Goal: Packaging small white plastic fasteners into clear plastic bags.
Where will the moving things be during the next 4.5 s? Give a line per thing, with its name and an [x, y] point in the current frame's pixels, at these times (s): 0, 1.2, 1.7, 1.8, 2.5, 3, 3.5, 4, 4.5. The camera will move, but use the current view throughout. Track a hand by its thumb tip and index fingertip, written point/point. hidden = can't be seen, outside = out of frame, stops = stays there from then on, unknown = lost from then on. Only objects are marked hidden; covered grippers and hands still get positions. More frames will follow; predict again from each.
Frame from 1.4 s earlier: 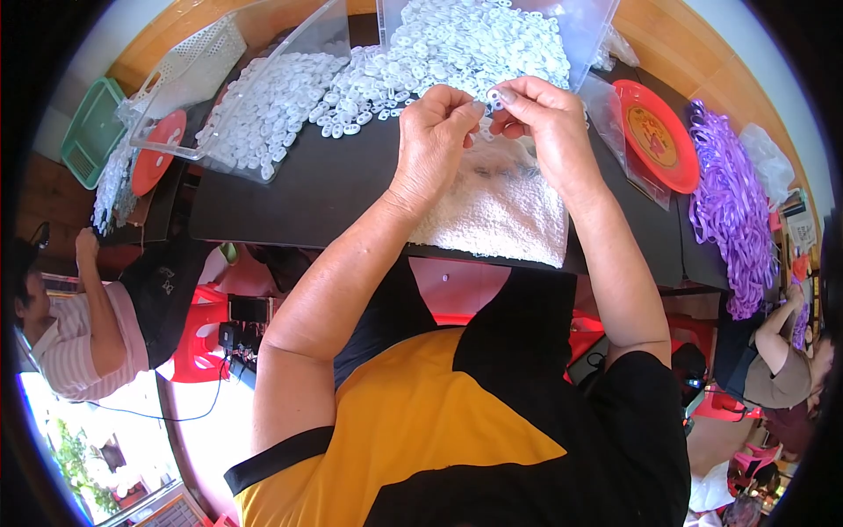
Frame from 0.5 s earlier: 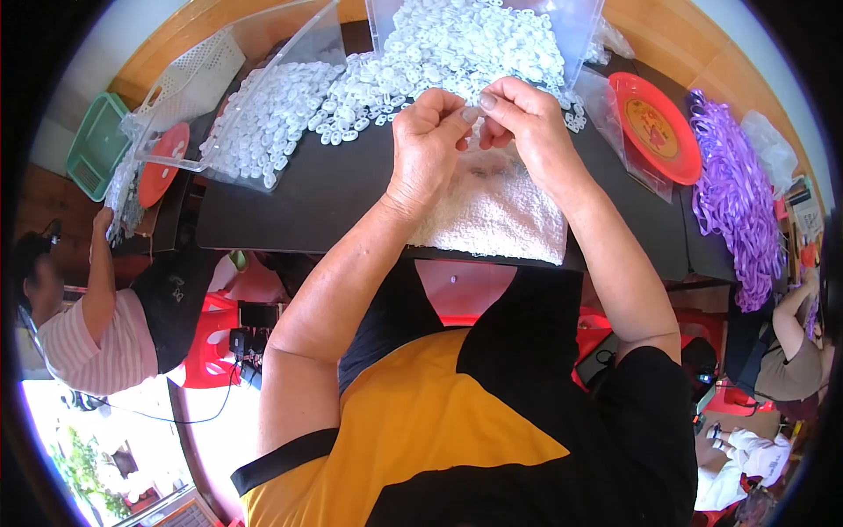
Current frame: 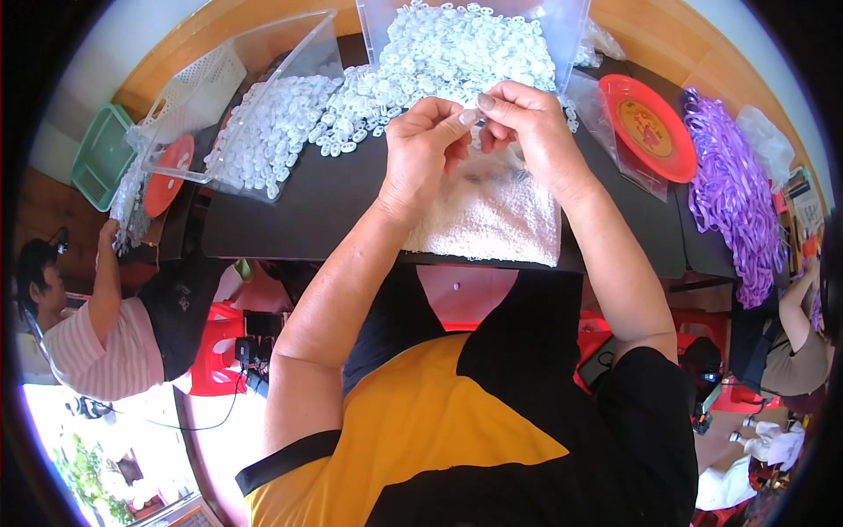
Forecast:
left hand: [468, 115]/[465, 119] [486, 137]/[471, 120] [487, 122]/[474, 107] [487, 126]/[472, 108] [203, 54]/[186, 52] [454, 144]/[446, 136] [459, 109]/[464, 115] [464, 104]/[473, 122] [468, 111]/[476, 125]
right hand: [483, 101]/[482, 115] [482, 119]/[482, 139] [492, 103]/[474, 115] [489, 103]/[474, 117] [513, 72]/[504, 90] [501, 82]/[497, 100] [477, 117]/[480, 118] [487, 115]/[483, 110] [480, 117]/[474, 113]

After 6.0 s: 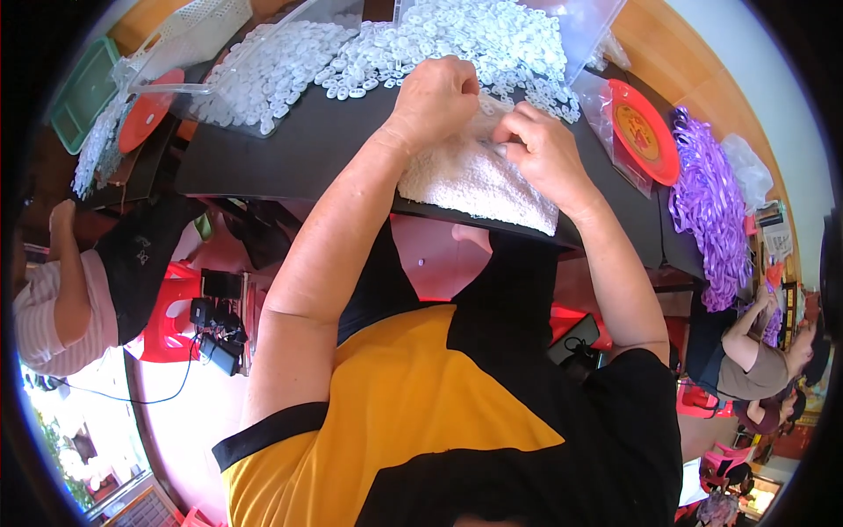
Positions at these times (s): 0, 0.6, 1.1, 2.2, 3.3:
small white oval plastic fastener: hidden [498, 125] [504, 125] [489, 90] [492, 94]
left hand: [467, 98]/[472, 96] [499, 109]/[494, 117] [498, 113]/[495, 123] [478, 77]/[483, 87] [485, 92]/[483, 89]
right hand: [512, 146]/[507, 141] [509, 127]/[512, 120] [507, 127]/[514, 117] [506, 88]/[504, 81] [500, 98]/[499, 92]

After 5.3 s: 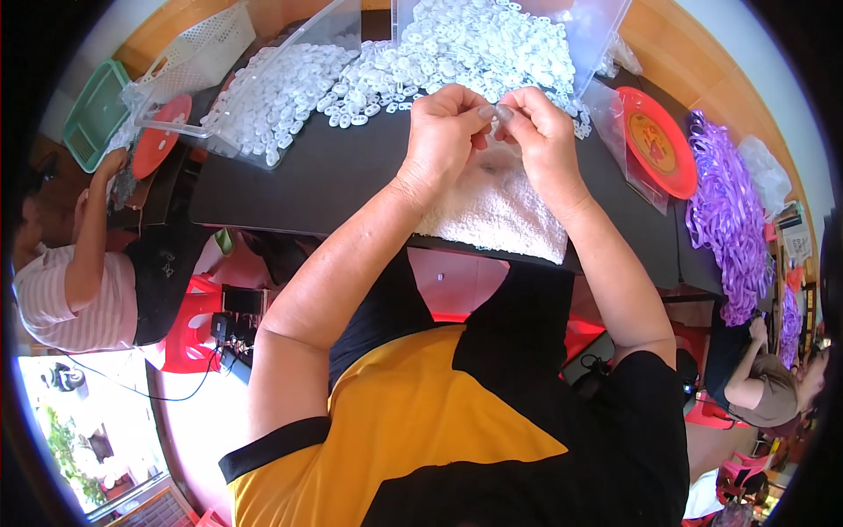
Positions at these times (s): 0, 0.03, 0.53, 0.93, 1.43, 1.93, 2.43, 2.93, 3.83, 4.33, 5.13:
right hand: [504, 113]/[504, 110] [504, 113]/[504, 112] [509, 119]/[504, 112] [502, 112]/[499, 114] [510, 111]/[508, 113] [512, 107]/[511, 109] [505, 109]/[504, 110] [605, 110]/[600, 107] [570, 112]/[562, 103] [562, 129]/[557, 106] [531, 108]/[531, 102]

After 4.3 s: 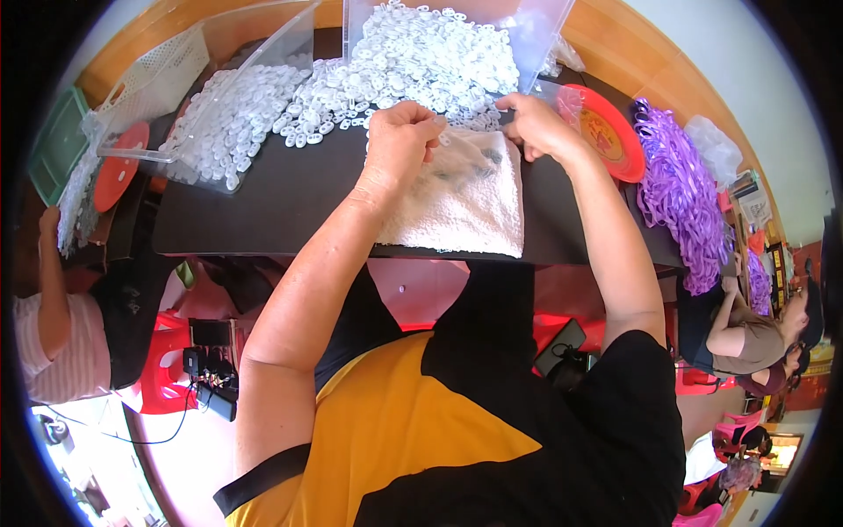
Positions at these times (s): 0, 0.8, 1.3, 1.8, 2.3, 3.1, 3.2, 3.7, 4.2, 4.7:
small white oval plastic fastener: hidden hidden [450, 121] [459, 116] [468, 148] [461, 99] [460, 99] [459, 103] hidden hidden
left hand: [443, 123]/[439, 132] [437, 121]/[436, 129] [438, 120]/[436, 128] [435, 118]/[437, 126] [436, 119]/[436, 128] [437, 109]/[436, 117] [435, 106]/[434, 116] [430, 105]/[431, 114] [413, 98]/[423, 100] [415, 95]/[420, 101]
right hand: [508, 132]/[502, 110] [477, 115]/[476, 110] [459, 117]/[454, 115] [467, 118]/[467, 118] [475, 147]/[473, 142] [464, 96]/[456, 104] [463, 98]/[455, 105] [463, 104]/[455, 108] [413, 148]/[405, 143] [418, 148]/[410, 137]

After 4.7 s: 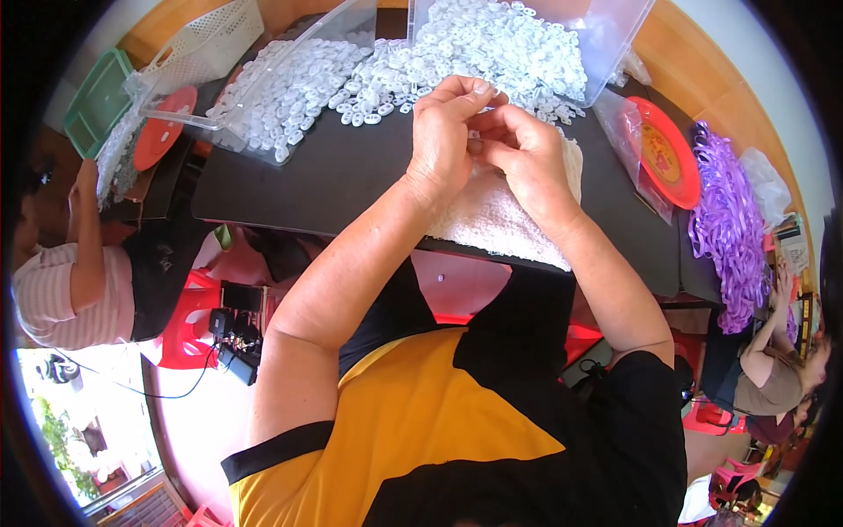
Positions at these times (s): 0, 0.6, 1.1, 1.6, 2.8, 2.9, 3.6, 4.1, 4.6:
small white oval plastic fastener: hidden hidden [530, 105] [529, 106] [522, 114] [522, 114] [517, 117] [594, 155] [591, 157]
left hand: [483, 86]/[487, 94] [479, 81]/[489, 92] [498, 103]/[502, 112] [503, 106]/[506, 115] [513, 118]/[510, 124] [513, 119]/[510, 126] [516, 118]/[512, 129] [515, 118]/[513, 126] [516, 124]/[513, 132]
right hand: [481, 142]/[473, 129] [477, 141]/[472, 133] [538, 103]/[528, 104] [534, 104]/[526, 106] [532, 106]/[522, 112] [529, 108]/[522, 117] [524, 112]/[524, 127] [599, 153]/[606, 154] [596, 158]/[603, 160]

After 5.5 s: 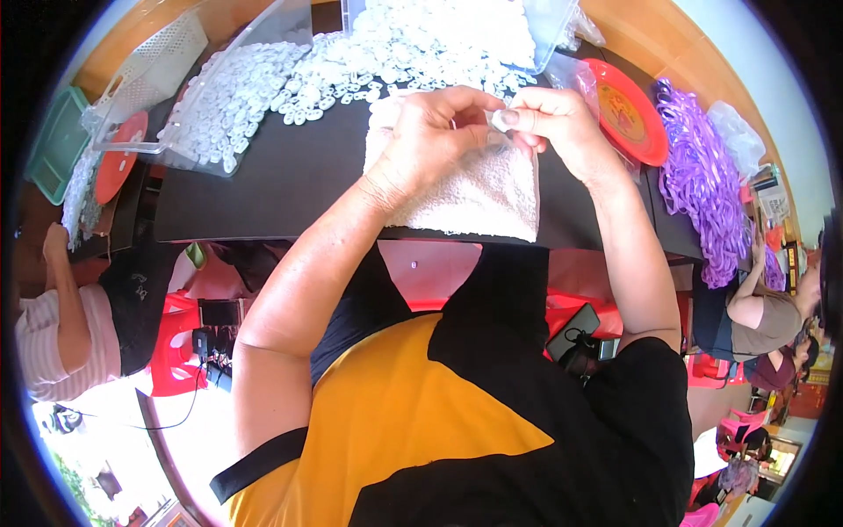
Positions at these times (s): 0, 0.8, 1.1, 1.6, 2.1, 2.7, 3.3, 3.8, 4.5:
small white oval plastic fastener: [501, 120] [487, 116] [389, 22] hidden hidden hidden hidden hidden hidden
left hand: [490, 135]/[498, 110] [490, 129]/[486, 108] [380, 26]/[362, 12] [367, 69]/[363, 65] [456, 163]/[455, 155] [443, 117]/[442, 122] [457, 124]/[454, 124] [433, 111]/[435, 120] [431, 114]/[434, 122]
right hand: [506, 116]/[515, 134] [500, 105]/[498, 126] [486, 63]/[481, 81] [500, 64]/[494, 80] [483, 77]/[497, 101] [472, 112]/[466, 110] [469, 116]/[472, 119] [468, 118]/[471, 119] [453, 121]/[448, 111]

